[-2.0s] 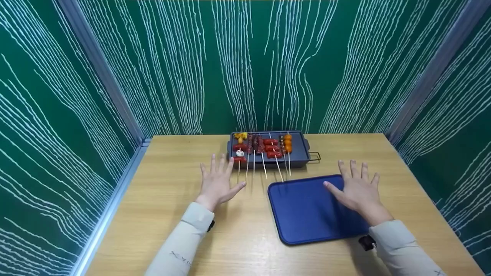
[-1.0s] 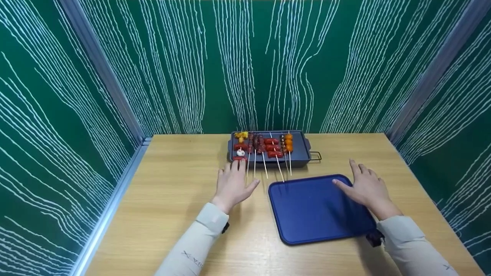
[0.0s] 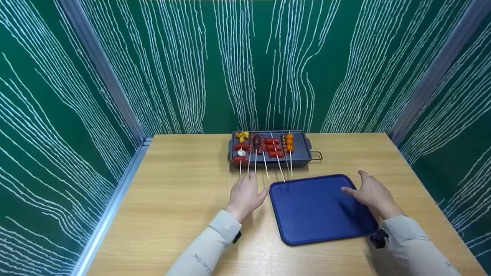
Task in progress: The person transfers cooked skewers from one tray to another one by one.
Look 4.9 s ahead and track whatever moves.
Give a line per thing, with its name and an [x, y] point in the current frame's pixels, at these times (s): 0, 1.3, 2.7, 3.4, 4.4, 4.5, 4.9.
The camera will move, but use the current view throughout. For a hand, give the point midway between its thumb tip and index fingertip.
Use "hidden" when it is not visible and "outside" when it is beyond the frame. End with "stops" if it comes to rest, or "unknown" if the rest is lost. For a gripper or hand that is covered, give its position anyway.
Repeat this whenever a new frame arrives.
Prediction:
blue plastic tray: [321, 209] [322, 209] [315, 209] [302, 209] [283, 210] [280, 210] [275, 212]
left hand: [271, 181] [281, 202] [277, 202] [266, 202] [248, 200] [246, 201] [239, 202]
right hand: [361, 178] [370, 189] [367, 196] [357, 200] [338, 205] [336, 206] [331, 207]

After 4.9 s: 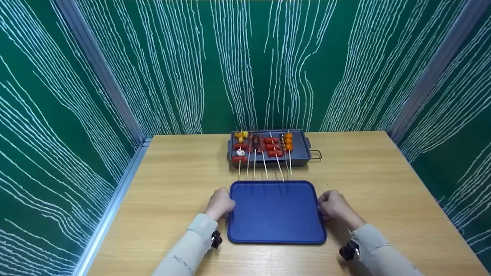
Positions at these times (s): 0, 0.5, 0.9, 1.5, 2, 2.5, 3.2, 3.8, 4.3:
right hand: [330, 206] [326, 207] [326, 197] [323, 179] [319, 168] [315, 160] [309, 158] [305, 162] [301, 163]

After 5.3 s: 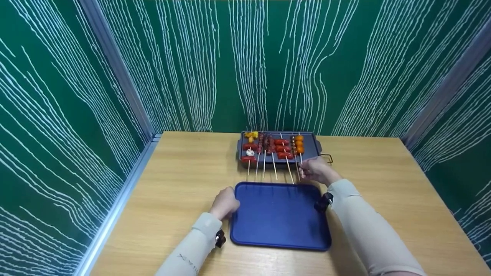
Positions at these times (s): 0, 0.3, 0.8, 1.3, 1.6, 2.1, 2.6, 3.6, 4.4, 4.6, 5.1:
skewer with three orange balls: [301, 153] [301, 153] [303, 153] [305, 150] [306, 149] [310, 153] [314, 158] [316, 174] [318, 193] [319, 196] [318, 205]
right hand: [309, 165] [309, 165] [313, 163] [313, 163] [315, 163] [319, 168] [324, 175] [329, 194] [332, 212] [333, 216] [333, 223]

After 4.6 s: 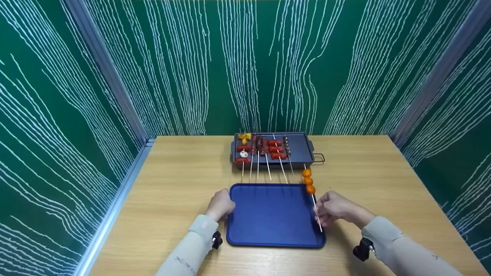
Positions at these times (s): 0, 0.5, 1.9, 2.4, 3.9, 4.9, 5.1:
skewer with three orange balls: [312, 194] [312, 203] [307, 209] stops
right hand: [326, 213] [326, 220] [323, 227] [323, 223] [314, 170] [304, 162] [302, 164]

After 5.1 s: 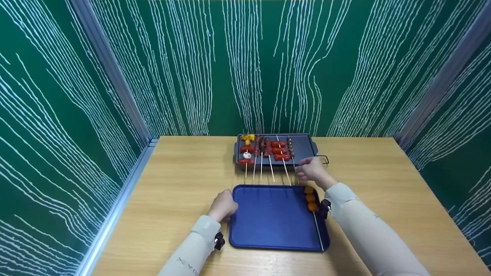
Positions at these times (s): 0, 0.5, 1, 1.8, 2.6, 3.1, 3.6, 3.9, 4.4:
thin skewer with small brown and white pieces: [292, 156] [292, 156] [293, 155] [295, 156] [300, 151] [304, 153] [303, 156] [306, 155] [308, 159]
right hand: [306, 166] [304, 171] [302, 170] [305, 169] [310, 165] [313, 167] [314, 170] [317, 172] [319, 176]

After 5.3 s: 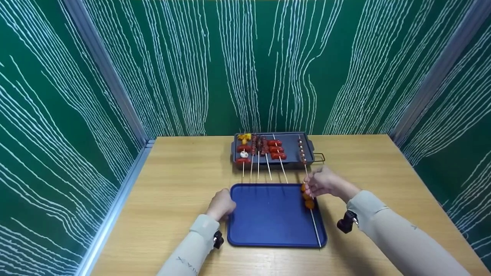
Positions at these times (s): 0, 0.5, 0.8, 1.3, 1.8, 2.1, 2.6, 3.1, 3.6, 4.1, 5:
thin skewer with small brown and white pieces: [305, 163] [303, 169] [304, 177] [305, 190] [302, 197] [302, 201] [302, 205] [300, 210] stops
right hand: [315, 183] [316, 192] [316, 197] [317, 208] [317, 216] [316, 221] [315, 225] [315, 229] [315, 231] [314, 232] [314, 215]

